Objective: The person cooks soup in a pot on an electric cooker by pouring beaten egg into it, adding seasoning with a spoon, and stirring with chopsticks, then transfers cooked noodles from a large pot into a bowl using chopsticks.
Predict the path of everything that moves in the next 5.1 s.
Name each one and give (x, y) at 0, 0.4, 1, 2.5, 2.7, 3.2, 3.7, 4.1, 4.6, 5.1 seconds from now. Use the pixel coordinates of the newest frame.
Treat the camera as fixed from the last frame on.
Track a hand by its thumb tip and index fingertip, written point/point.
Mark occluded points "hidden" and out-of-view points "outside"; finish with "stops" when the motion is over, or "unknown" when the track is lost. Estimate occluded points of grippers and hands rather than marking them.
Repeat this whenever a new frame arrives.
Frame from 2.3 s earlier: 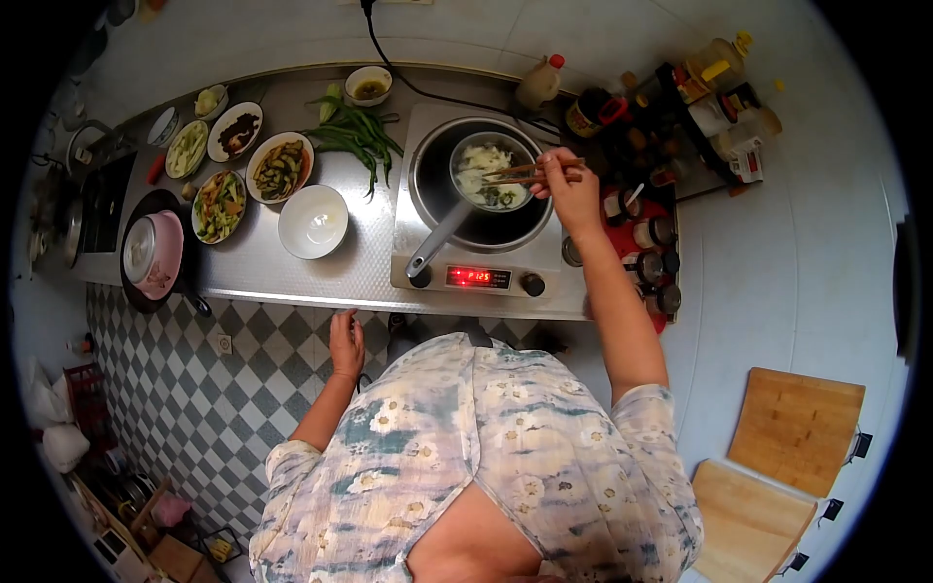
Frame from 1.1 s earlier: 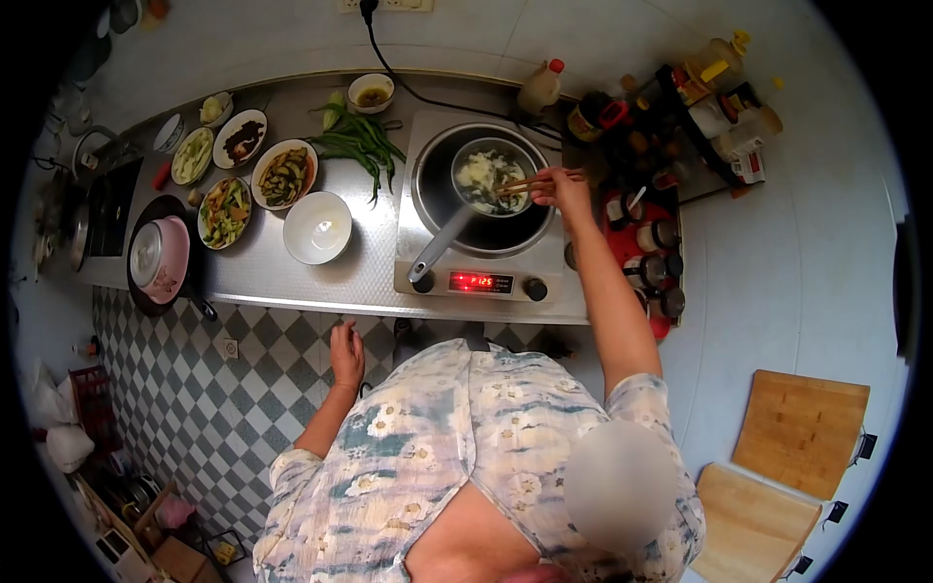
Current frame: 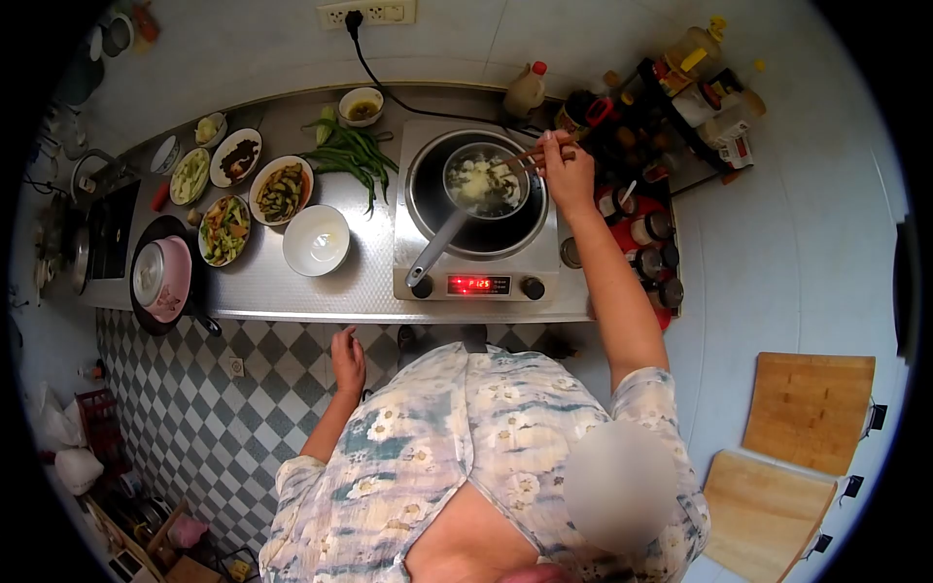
wooden chopsticks: (528, 157) (519, 180) (508, 178) (527, 234) (529, 236) (536, 232) (497, 235) (461, 246) (467, 240) (509, 234)
small white seasoning spoon: (627, 192) (627, 192) (627, 192) (627, 194) (627, 195) (633, 200) (599, 157) (547, 137) (546, 151) (638, 202)
left hand: (355, 340)/(354, 330) (340, 337)/(339, 327) (325, 302)/(324, 291) (540, 259)/(549, 272) (542, 258)/(551, 270) (547, 250)/(556, 265) (508, 248)/(519, 263) (475, 261)/(490, 274) (479, 258)/(492, 272) (519, 249)/(536, 268)
right hand: (540, 139)/(537, 147) (519, 160)/(525, 171) (514, 162)/(510, 170) (636, 182)/(634, 181) (636, 190)/(634, 189) (659, 194)/(657, 194) (643, 155)/(638, 152) (591, 128)/(587, 126) (586, 157)/(588, 149) (649, 200)/(656, 188)

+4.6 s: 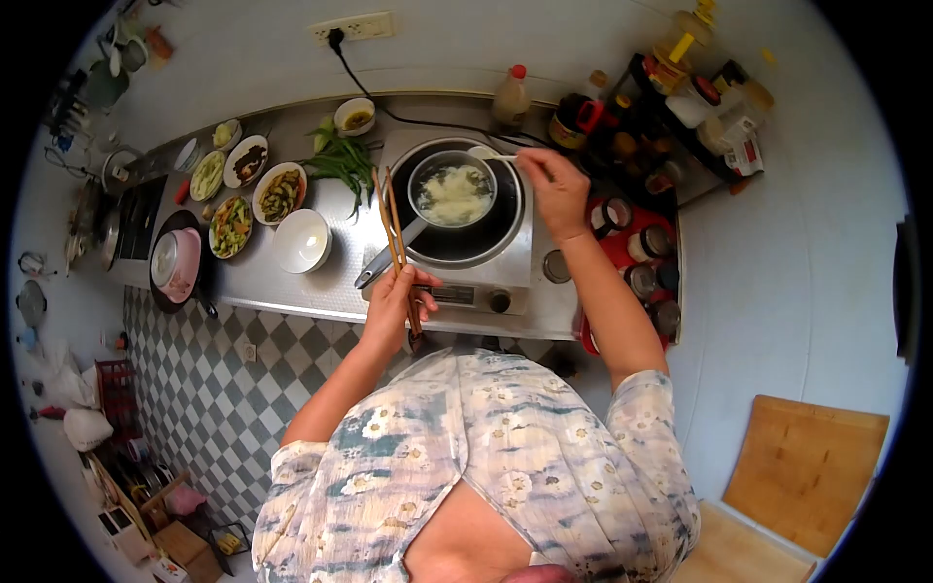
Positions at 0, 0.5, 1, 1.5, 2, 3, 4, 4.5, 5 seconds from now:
wooden chopsticks: (397, 248) (439, 242) (479, 233) (473, 192) (460, 192) (457, 185) (424, 240) (433, 258) (348, 251)
small saucepan with gray handle: (452, 191) (452, 191) (452, 191) (452, 191) (452, 191) (450, 192) (408, 244) (401, 295) (335, 315)
small white seasoning spoon: (494, 156) (629, 214) (621, 204) stops
left hand: (407, 265)/(423, 280) (451, 258)/(469, 279) (488, 230)/(520, 227) (380, 318)/(395, 310) (352, 309)/(362, 303) (405, 263)/(414, 257) (372, 357)/(380, 341) (399, 412)/(400, 393) (325, 427)/(329, 408)
right hand: (525, 160)/(526, 151) (637, 210)/(645, 197) (498, 257)/(498, 250) (486, 169)/(479, 178) (462, 171)/(465, 179) (460, 172)/(460, 176) (430, 230)/(433, 234) (433, 221)/(430, 235) (382, 188)/(366, 213)

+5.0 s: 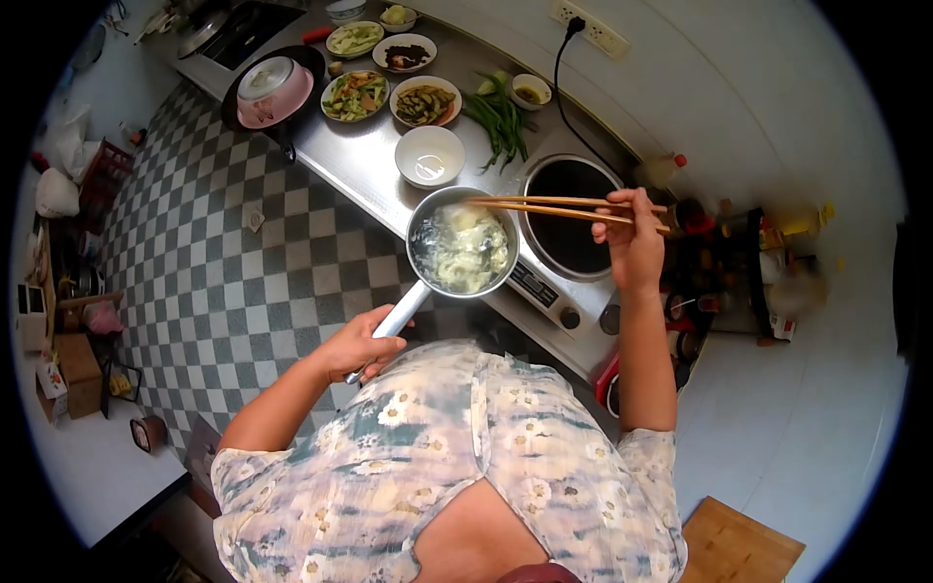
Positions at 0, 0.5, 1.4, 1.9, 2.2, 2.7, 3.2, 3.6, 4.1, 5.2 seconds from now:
wooden chopsticks: (571, 208) (525, 311) (398, 156) (364, 182) (371, 179) (504, 182) (661, 448) (750, 355) (702, 342) (716, 317)
small saucepan with gray handle: (462, 243) (387, 207) (363, 192) (362, 187) (373, 190) (393, 195) (493, 222) (557, 252) (571, 269) (598, 275)
left hand: (403, 344)/(410, 326) (330, 299)/(340, 284) (311, 276)/(322, 264) (313, 272)/(323, 259) unknown
right hand: (644, 192)/(614, 195) (592, 131)/(559, 169) (406, 134)/(404, 148) (355, 179)/(358, 177) (372, 172)/(376, 178) (594, 178)/(566, 174) (746, 336)/(729, 360) (793, 344)/(782, 338) (694, 299)/(698, 305) (708, 313)/(708, 312)

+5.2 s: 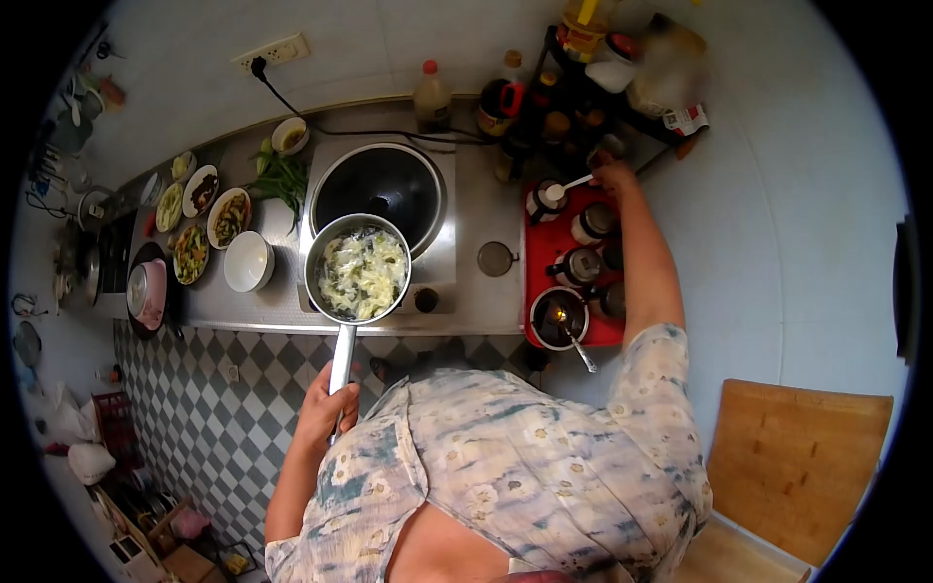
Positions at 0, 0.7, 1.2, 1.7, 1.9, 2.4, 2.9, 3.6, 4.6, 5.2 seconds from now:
wooden chopsticks: (606, 168) (537, 147) (571, 174) (453, 201) (411, 214) (328, 243) (292, 307) (272, 285) (299, 363) (197, 406)
small saucepan with gray handle: (359, 270) (396, 259) (398, 262) (342, 292) (290, 310) (187, 336) (196, 318) (221, 288) (263, 235) (262, 235)
small white seasoning spoon: (569, 185) (450, 184) (475, 177) (564, 193) (561, 192) hidden hidden hidden hidden hidden
large white bowl: (249, 261) (249, 261) (249, 261) (249, 261) (249, 261) (249, 261) (252, 259) (228, 225) (236, 318) (175, 419)
left hand: (358, 386)/(357, 368) (380, 375)/(383, 355) (379, 379)/(384, 357) (345, 406)/(348, 385) (307, 417)/(309, 398) (215, 405)/(215, 394) (210, 378)/(212, 369) (220, 356)/(224, 346) (248, 299)/(265, 304) (166, 454)/(175, 421)
right hand: (592, 172)/(595, 171) (501, 153)/(499, 151) (531, 149)/(529, 149) (586, 173)/(586, 166) (580, 166)/(588, 161) (292, 230)/(298, 235) (271, 268)/(274, 270) (250, 242)/(255, 239) (268, 326)/(276, 323) (180, 404)/(187, 404)

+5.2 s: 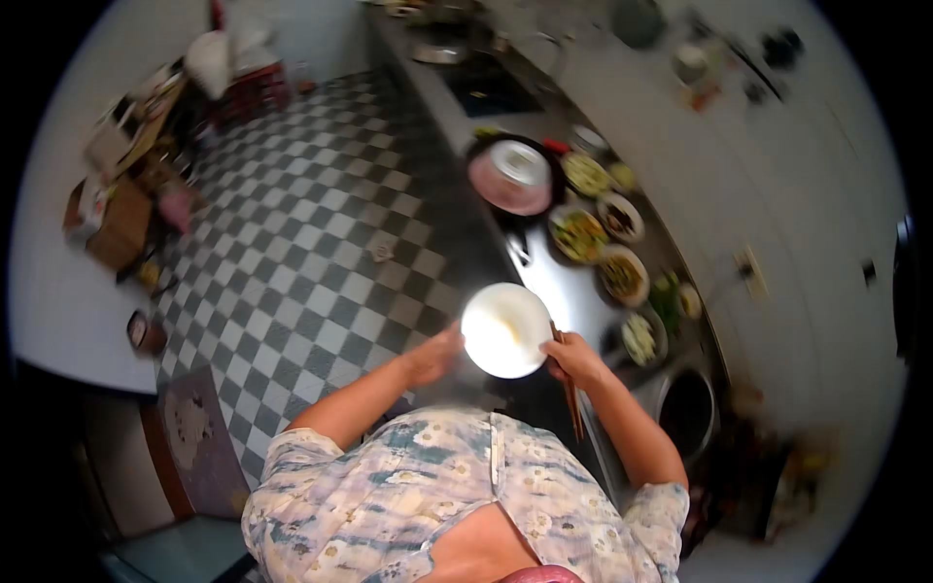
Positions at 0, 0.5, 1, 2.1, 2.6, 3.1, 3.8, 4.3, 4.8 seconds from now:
wooden chopsticks: (567, 382) (412, 187) (429, 69) outside outside (463, 9) (447, 5) (451, 4) outside
large white bowl: (506, 329) (316, 195) (266, 120) (336, 19) (375, 9) (398, 4) (407, 0) stops
left hand: (467, 335)/(480, 315) (291, 204)/(305, 204) (247, 125)/(257, 127) (326, 15)/(330, 20) (367, 4)/(371, 10) (391, 1)/(396, 7) outside/(404, 2) stops
right hand: (545, 347)/(545, 354) (392, 140)/(390, 157) (460, 60)/(446, 57) outside outside (471, 4)/(468, 6) (457, 2)/(452, 3) (461, 2)/(457, 2) outside

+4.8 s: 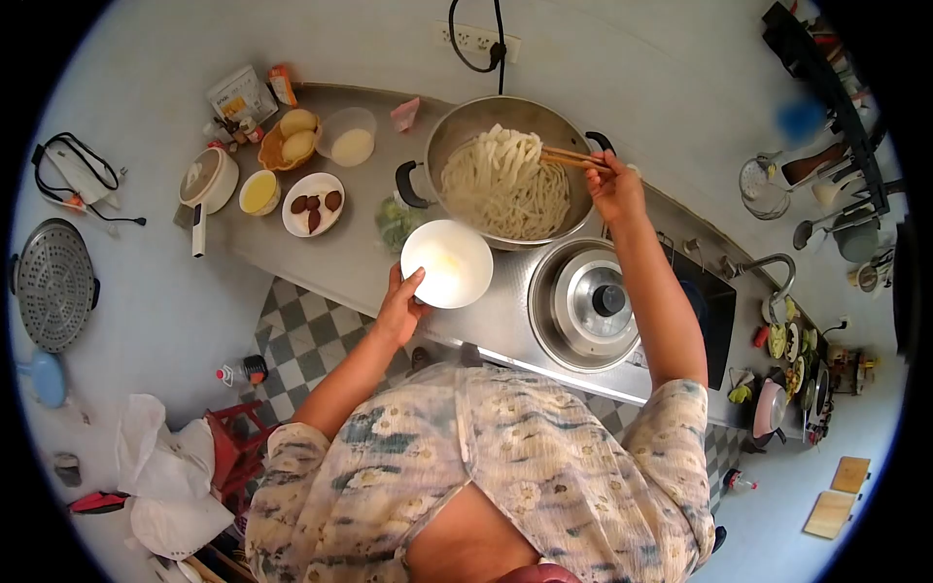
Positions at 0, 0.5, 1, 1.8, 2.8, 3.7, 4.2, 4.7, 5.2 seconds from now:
wooden chopsticks: (574, 159) (519, 224) (553, 159) (517, 179) (573, 148) (566, 165) (505, 177) (533, 167) (571, 146)
large white bowl: (446, 264) (445, 263) (442, 262) (440, 259) (436, 258) (432, 263) (428, 259) (426, 254) (434, 256)
left hand: (421, 269)/(415, 258) (416, 269)/(415, 257) (414, 269)/(412, 254) (410, 267)/(410, 252) stops
right hand: (609, 150)/(595, 155) (545, 184)/(535, 202) (562, 134)/(554, 140) (533, 162)/(526, 169) (613, 142)/(602, 146) (580, 138)/(574, 147) (527, 157)/(516, 165) (570, 155)/(558, 162) (618, 141)/(604, 146)

